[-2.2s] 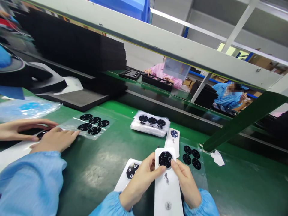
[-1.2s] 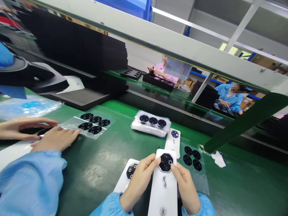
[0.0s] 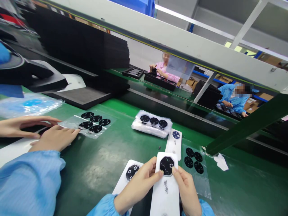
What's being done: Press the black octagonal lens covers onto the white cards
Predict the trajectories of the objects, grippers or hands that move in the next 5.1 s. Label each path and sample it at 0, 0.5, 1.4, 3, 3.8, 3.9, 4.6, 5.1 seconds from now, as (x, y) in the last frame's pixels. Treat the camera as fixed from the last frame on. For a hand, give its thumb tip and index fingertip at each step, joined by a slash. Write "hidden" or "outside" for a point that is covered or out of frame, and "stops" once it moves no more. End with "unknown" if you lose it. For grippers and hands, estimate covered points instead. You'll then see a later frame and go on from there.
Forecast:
white card with camera cutout: (166, 190) (165, 191) (169, 207) (196, 131) stops
white card with camera cutout: (126, 181) (126, 181) (126, 181) (137, 207) (158, 180) (157, 180) stops
left hand: (166, 173)/(168, 166) (166, 173)/(169, 165) (170, 167)/(164, 182) outside (161, 170)/(160, 161) (160, 169)/(158, 159) (159, 168)/(158, 162) (158, 169)/(157, 161)
right hand: (172, 168)/(165, 174) (172, 168)/(165, 172) (176, 169)/(167, 171) (152, 197)/(149, 195) (184, 171)/(180, 166) (195, 165)/(191, 161) (204, 174)/(200, 165) (204, 174)/(200, 165)

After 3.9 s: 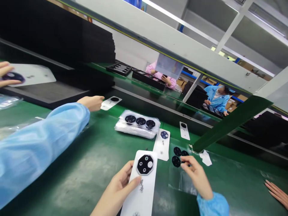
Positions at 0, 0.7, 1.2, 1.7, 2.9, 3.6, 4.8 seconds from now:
right hand: (181, 165)/(178, 161) (190, 173)/(186, 164) (190, 172)/(187, 164) (190, 172)/(187, 164) (190, 172)/(187, 163) (190, 172)/(187, 163) (188, 170)/(185, 161)

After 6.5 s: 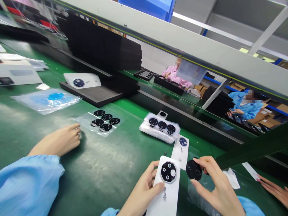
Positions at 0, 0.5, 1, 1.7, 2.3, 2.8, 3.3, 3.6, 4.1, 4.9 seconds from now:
white card with camera cutout: (165, 191) (166, 193) (167, 195) (167, 196) (167, 196) (167, 196) (166, 197) (164, 197) (162, 198) (161, 199)
black octagonal lens cover: (194, 170) (179, 172) (172, 175) (172, 175) (171, 175) (171, 175) (171, 176) (169, 176) (168, 177) (167, 178)
left hand: (170, 183)/(167, 166) (165, 175)/(167, 169) (167, 175)/(170, 172) (168, 176)/(169, 173) (168, 176)/(169, 173) (167, 176)/(169, 172) (164, 176)/(169, 168) (163, 173)/(168, 169) (165, 173)/(168, 171) (163, 171)/(168, 173)
right hand: (195, 178)/(195, 164) (182, 179)/(180, 165) (176, 182)/(174, 168) (175, 182)/(172, 168) (175, 183)/(172, 167) (175, 182)/(171, 167) (173, 184)/(171, 172) (171, 186)/(169, 173) stops

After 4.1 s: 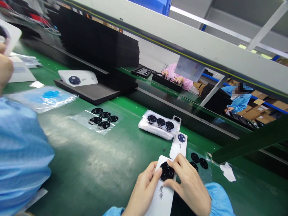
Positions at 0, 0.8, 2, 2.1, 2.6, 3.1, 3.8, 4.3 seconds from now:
white card with camera cutout: (161, 191) (160, 191) (159, 187) stops
black octagonal lens cover: (167, 172) (166, 172) (164, 171) (164, 171) (163, 169) stops
left hand: (163, 168)/(167, 165) (162, 166)/(166, 168) (158, 163)/(164, 166) (158, 163)/(164, 166) (156, 162)/(163, 165) (157, 162)/(163, 164) (157, 162)/(163, 165) (159, 164)/(163, 164)
right hand: (169, 180)/(167, 167) (168, 181)/(167, 168) (164, 180)/(164, 167) (163, 179)/(163, 167) (164, 175)/(163, 164) (166, 174)/(163, 163) (165, 176)/(163, 164) (165, 177)/(164, 165)

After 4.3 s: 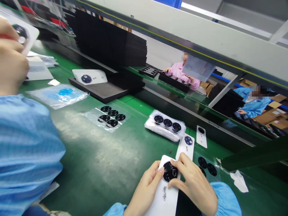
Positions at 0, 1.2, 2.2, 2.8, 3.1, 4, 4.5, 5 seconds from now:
white card with camera cutout: (164, 191) (165, 192) (168, 195) (173, 202) (173, 205) (168, 205) (171, 209) (173, 203)
black octagonal lens cover: (170, 172) (170, 171) (174, 173) (177, 178) (175, 183) (174, 184) (176, 186) (177, 179)
left hand: (166, 167)/(170, 167) (166, 168)/(169, 169) (174, 178)/(171, 169) (175, 175)/(169, 181) (177, 171)/(167, 178) (174, 169)/(166, 177) (177, 171)/(168, 179) (177, 170)/(172, 173)
right hand: (171, 181)/(171, 169) (178, 174)/(175, 178) (174, 179)/(173, 176) (181, 173)/(182, 184) (180, 175)/(180, 187) (179, 183)/(175, 178) (179, 175)/(180, 183) (177, 184)/(173, 177)

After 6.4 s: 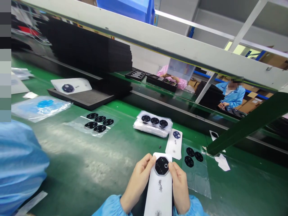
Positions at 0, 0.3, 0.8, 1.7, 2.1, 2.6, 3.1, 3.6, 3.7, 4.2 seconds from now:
white card with camera cutout: (160, 186) (158, 189) (156, 185) (183, 119) (190, 127) stops
black octagonal lens cover: (162, 166) (160, 170) (155, 165) (183, 116) (190, 122) stops
small stack of white cards: (175, 143) (175, 143) (175, 143) (175, 143) (175, 143) (175, 143) (176, 144) (181, 143) (182, 144) (178, 168)
left hand: (158, 157)/(154, 167) (162, 159)/(155, 167) (154, 154)/(146, 164) (149, 157)/(150, 153) (156, 162)/(157, 159) (173, 162)/(174, 151) (175, 163)/(176, 151) (172, 153)/(173, 143) (171, 151)/(172, 142) (175, 161)/(170, 163)
right hand: (169, 163)/(170, 175) (163, 162)/(165, 168) (170, 167)/(164, 173) (182, 119)/(182, 119) (194, 131)/(193, 130) (183, 141)/(183, 141) (179, 140)/(179, 140) (185, 140)/(183, 140) (186, 141)/(184, 141) (184, 160)/(181, 159)

